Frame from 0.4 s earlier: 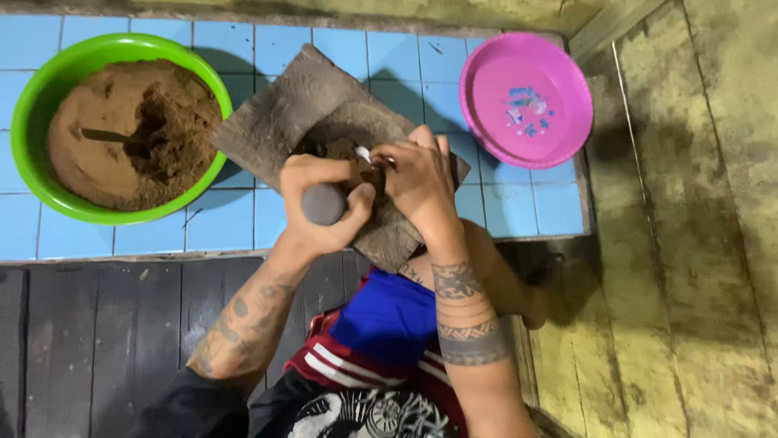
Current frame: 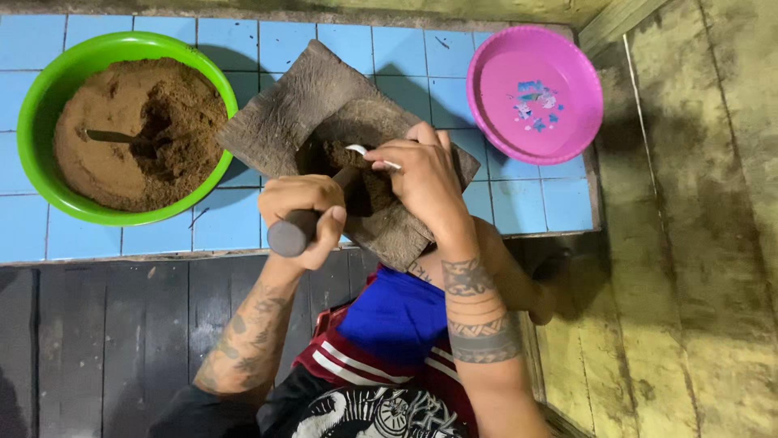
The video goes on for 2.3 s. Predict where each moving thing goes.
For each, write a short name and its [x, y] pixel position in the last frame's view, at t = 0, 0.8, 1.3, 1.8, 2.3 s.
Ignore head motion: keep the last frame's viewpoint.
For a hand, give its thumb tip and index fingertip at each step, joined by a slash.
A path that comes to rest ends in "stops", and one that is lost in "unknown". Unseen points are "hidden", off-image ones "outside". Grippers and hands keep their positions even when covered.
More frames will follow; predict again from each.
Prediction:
dark wooden pestle: [316, 208] [301, 232] [309, 234] [330, 217] [341, 212]
small white plastic spoon: [370, 156] [381, 156] [379, 155] [384, 154] [385, 150]
left hand: [345, 199]/[331, 230] [343, 231]/[320, 270] [346, 236]/[325, 272] [378, 217]/[351, 242] [376, 210]/[357, 237]
right hand: [387, 159]/[370, 164] [380, 153]/[381, 163] [390, 151]/[382, 158] [390, 159]/[388, 161] [394, 151]/[389, 153]

